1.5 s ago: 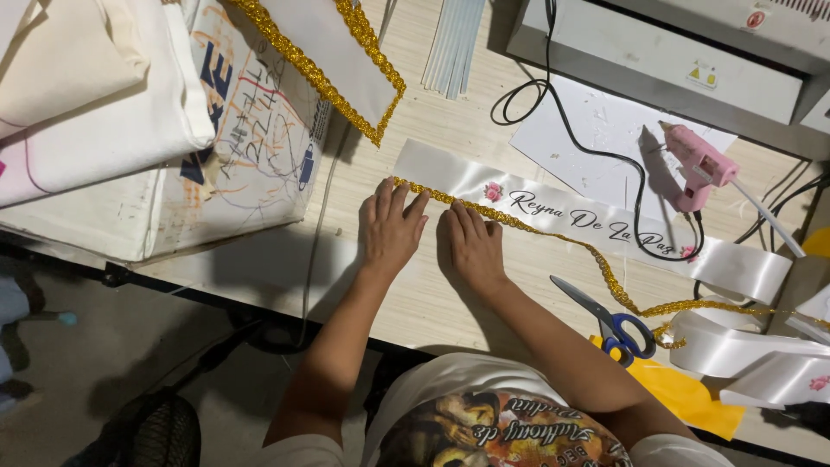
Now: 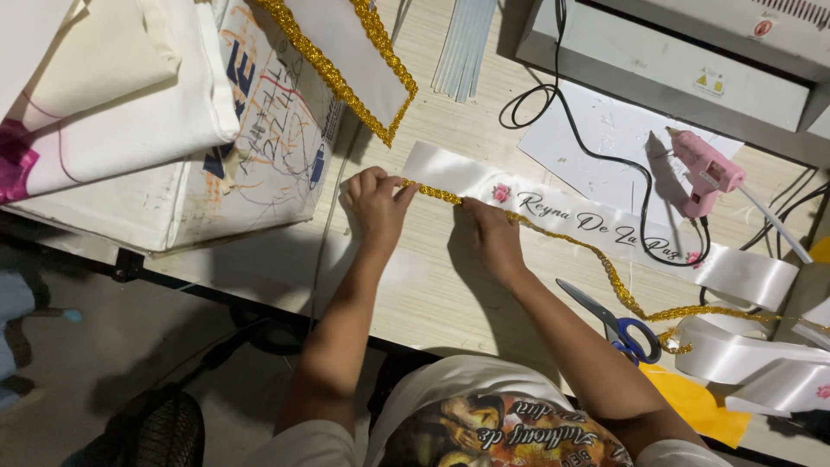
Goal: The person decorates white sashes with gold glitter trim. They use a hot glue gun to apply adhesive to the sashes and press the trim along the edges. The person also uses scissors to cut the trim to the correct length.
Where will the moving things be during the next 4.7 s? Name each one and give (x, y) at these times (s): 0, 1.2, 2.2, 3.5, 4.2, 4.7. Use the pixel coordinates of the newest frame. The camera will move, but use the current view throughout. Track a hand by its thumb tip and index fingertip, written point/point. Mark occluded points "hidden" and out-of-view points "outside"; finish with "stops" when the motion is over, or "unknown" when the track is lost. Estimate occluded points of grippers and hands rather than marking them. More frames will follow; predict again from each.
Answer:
white satin sash printed "Reyna De La Paz": (593, 222) (593, 222) (593, 222) (578, 223) (553, 214) (556, 213)
long gold glitter trim: (525, 223) (528, 223) (530, 229) (541, 228) (538, 230) (511, 223)
left hand: (414, 189)/(403, 184) (418, 188)/(391, 175) (366, 176)/(370, 173) (423, 196)/(401, 177) (361, 167)/(359, 161) (450, 200)/(447, 192)
right hand: (477, 225)/(464, 203) (448, 233)/(448, 206) (475, 227)/(469, 222) (552, 248)/(558, 228) (561, 246)/(568, 227) (517, 250)/(510, 240)

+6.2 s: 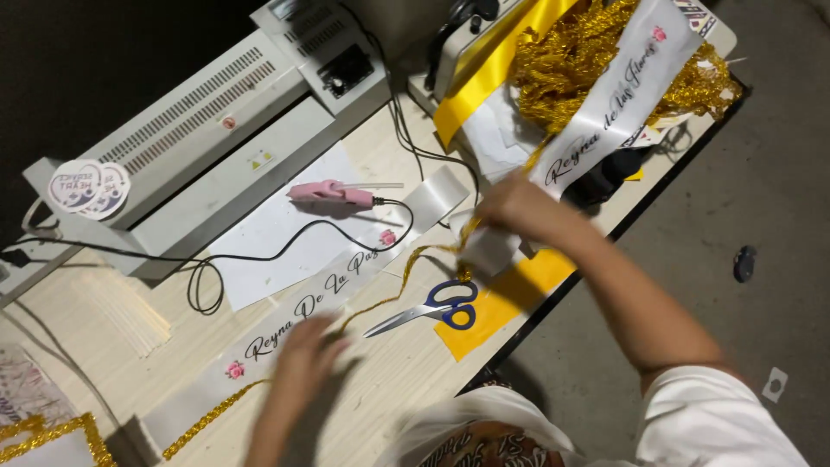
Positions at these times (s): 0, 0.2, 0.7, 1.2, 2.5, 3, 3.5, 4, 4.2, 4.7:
white satin sash printed "Reyna De La Paz": (311, 304) (311, 304) (311, 304) (311, 304) (311, 304) (311, 304) (311, 304) (286, 288) (281, 297) (270, 308)
long gold glitter trim: (389, 298) (375, 297) (390, 348) (359, 407) (261, 348) (252, 394) (269, 415) (315, 392) stops
pink hot glue gun: (329, 195) (329, 195) (329, 195) (329, 195) (329, 195) (329, 195) (329, 195) (329, 195) (329, 195) (291, 165)
left hand: (343, 344)/(330, 318) (450, 308)/(434, 255) (359, 382)/(383, 355) (331, 450)/(353, 452) (204, 391)/(189, 394) (198, 396)/(186, 399) (230, 379)/(221, 372) (210, 384)/(201, 397) (208, 382)/(191, 394) (202, 387)/(198, 391)
right hand: (493, 224)/(487, 218) (456, 279)/(447, 271) (563, 123)/(547, 113) (594, 79)/(597, 58) (306, 353)/(301, 352) (284, 416)/(283, 411) (289, 394)/(274, 399) (336, 267)/(328, 266) (347, 240)/(343, 233) (319, 163)/(329, 152)

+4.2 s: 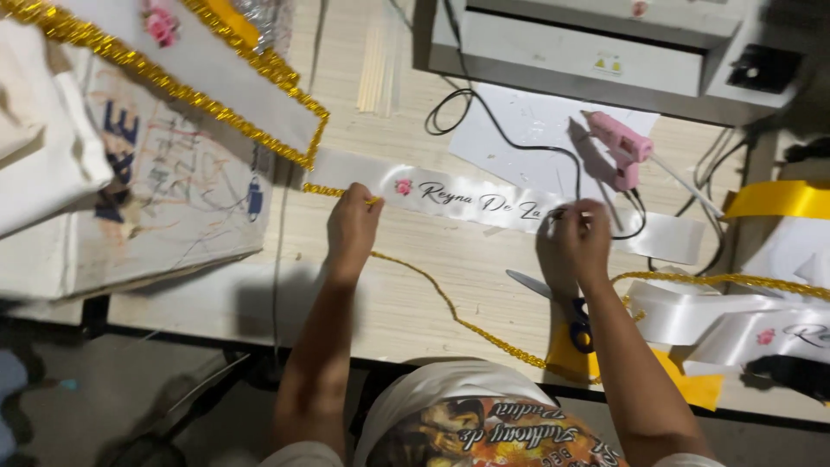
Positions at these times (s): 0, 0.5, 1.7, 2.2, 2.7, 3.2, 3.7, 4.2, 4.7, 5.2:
pink hot glue gun: (621, 144) (615, 126) (421, 189) (402, 186) (392, 184) (393, 184) (410, 186) (429, 190) (453, 193) (478, 195)
left hand: (382, 202)/(367, 197) (379, 201)/(374, 200) (367, 198)/(364, 197) stops
right hand: (566, 216)/(571, 209) (614, 143)/(629, 143) (434, 201)/(438, 193) (416, 195)/(419, 189) (408, 194)/(414, 189) (409, 193)/(417, 190) (426, 195)/(435, 196) (442, 199)/(451, 201) (466, 201)/(472, 207) (488, 205)/(493, 209)

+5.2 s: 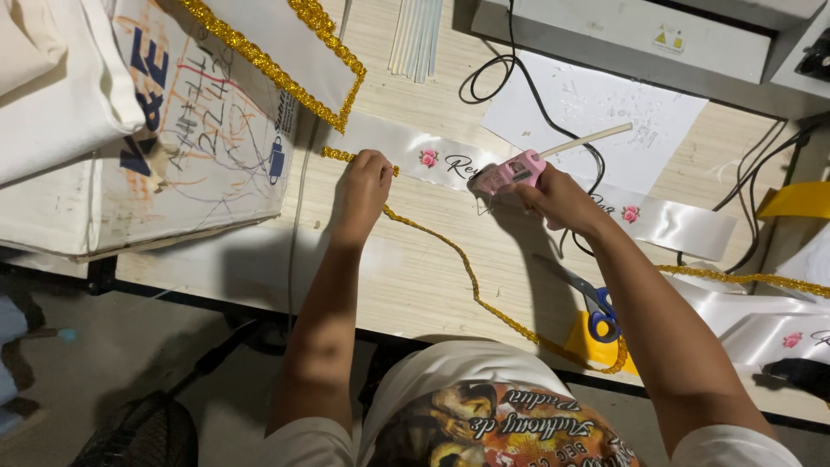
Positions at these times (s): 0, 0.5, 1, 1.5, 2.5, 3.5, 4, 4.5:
long gold glitter trim: (464, 259) (466, 257) (470, 258) (474, 258) (398, 230) (432, 187) (464, 196) (487, 187)
pink hot glue gun: (514, 174) (533, 179) (593, 184) (705, 138) (696, 136) stops
left hand: (390, 168)/(386, 168) (389, 168)/(386, 165) (396, 169)/(391, 165) (399, 180)/(393, 163) (386, 172)/(400, 184) (386, 186)/(389, 167) (388, 184)/(397, 169) (388, 185)/(397, 169)
right hand: (518, 185)/(522, 190) (537, 192)/(540, 194) (586, 198)/(585, 201) (685, 156)/(693, 155) (404, 189)/(398, 198) (426, 192)/(420, 198) (476, 198)/(478, 201) (502, 183)/(503, 187)

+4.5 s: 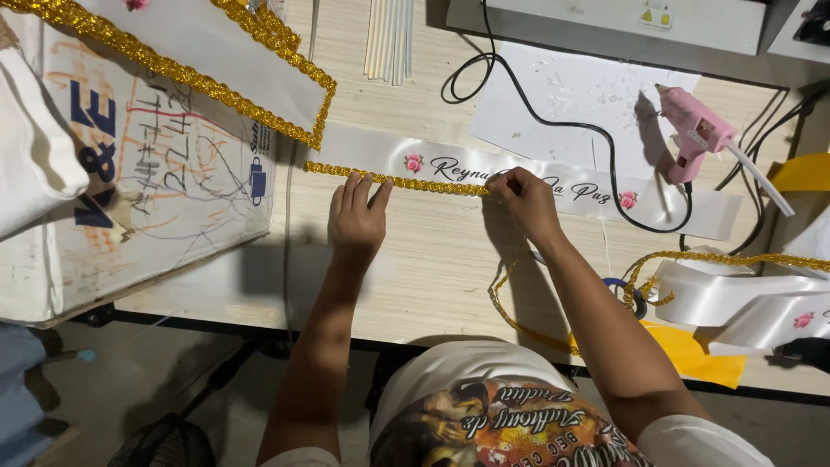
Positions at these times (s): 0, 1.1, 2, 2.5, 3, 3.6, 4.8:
long gold glitter trim: (480, 192) (485, 198) (495, 200) (500, 201) (500, 204) (510, 205) (511, 208)
left hand: (379, 197)/(386, 181) (377, 198)/(385, 180) (384, 201)/(392, 181) (372, 191)/(371, 175) (370, 181)/(356, 171) (389, 196)/(388, 185) (398, 211)/(405, 190)
right hand: (496, 186)/(497, 189) (494, 198)/(505, 197) (510, 204)/(512, 196) (514, 204)/(520, 200) (518, 205)/(523, 200) (466, 222)/(463, 212) (480, 229)/(480, 218)

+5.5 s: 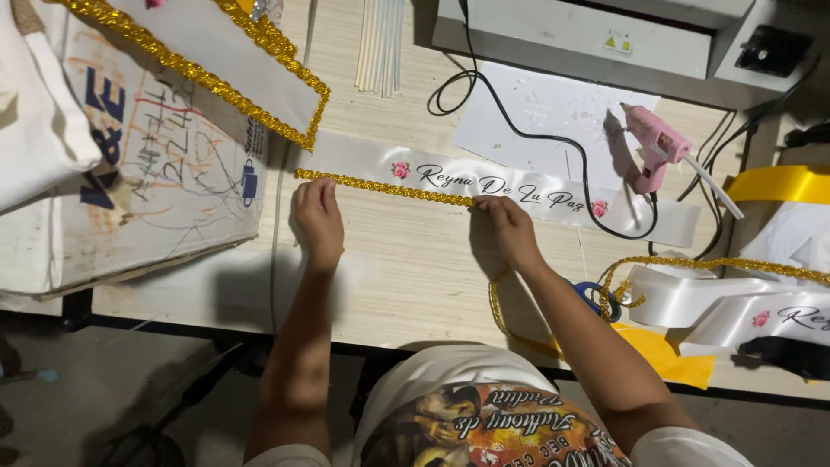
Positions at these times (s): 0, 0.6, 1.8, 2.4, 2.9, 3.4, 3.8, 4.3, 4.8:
long gold glitter trim: (472, 202) (468, 203) (483, 206) (485, 207) (492, 209) (488, 211) (490, 210) (500, 209) (503, 205)
left hand: (333, 183)/(330, 181) (347, 178)/(328, 181) (354, 180)/(334, 187) (355, 181)/(336, 188) (353, 180)/(333, 187) (351, 180)/(332, 191) (352, 178)/(332, 187) (346, 176)/(330, 189) (324, 170)/(297, 165)
right hand: (491, 202)/(480, 205) (457, 208)/(452, 201) (468, 230)/(460, 212) (499, 231)/(490, 213) (442, 228)/(432, 205) (407, 224)/(393, 200) (444, 229)/(435, 205) (475, 226)/(474, 203) (548, 237)/(552, 230)

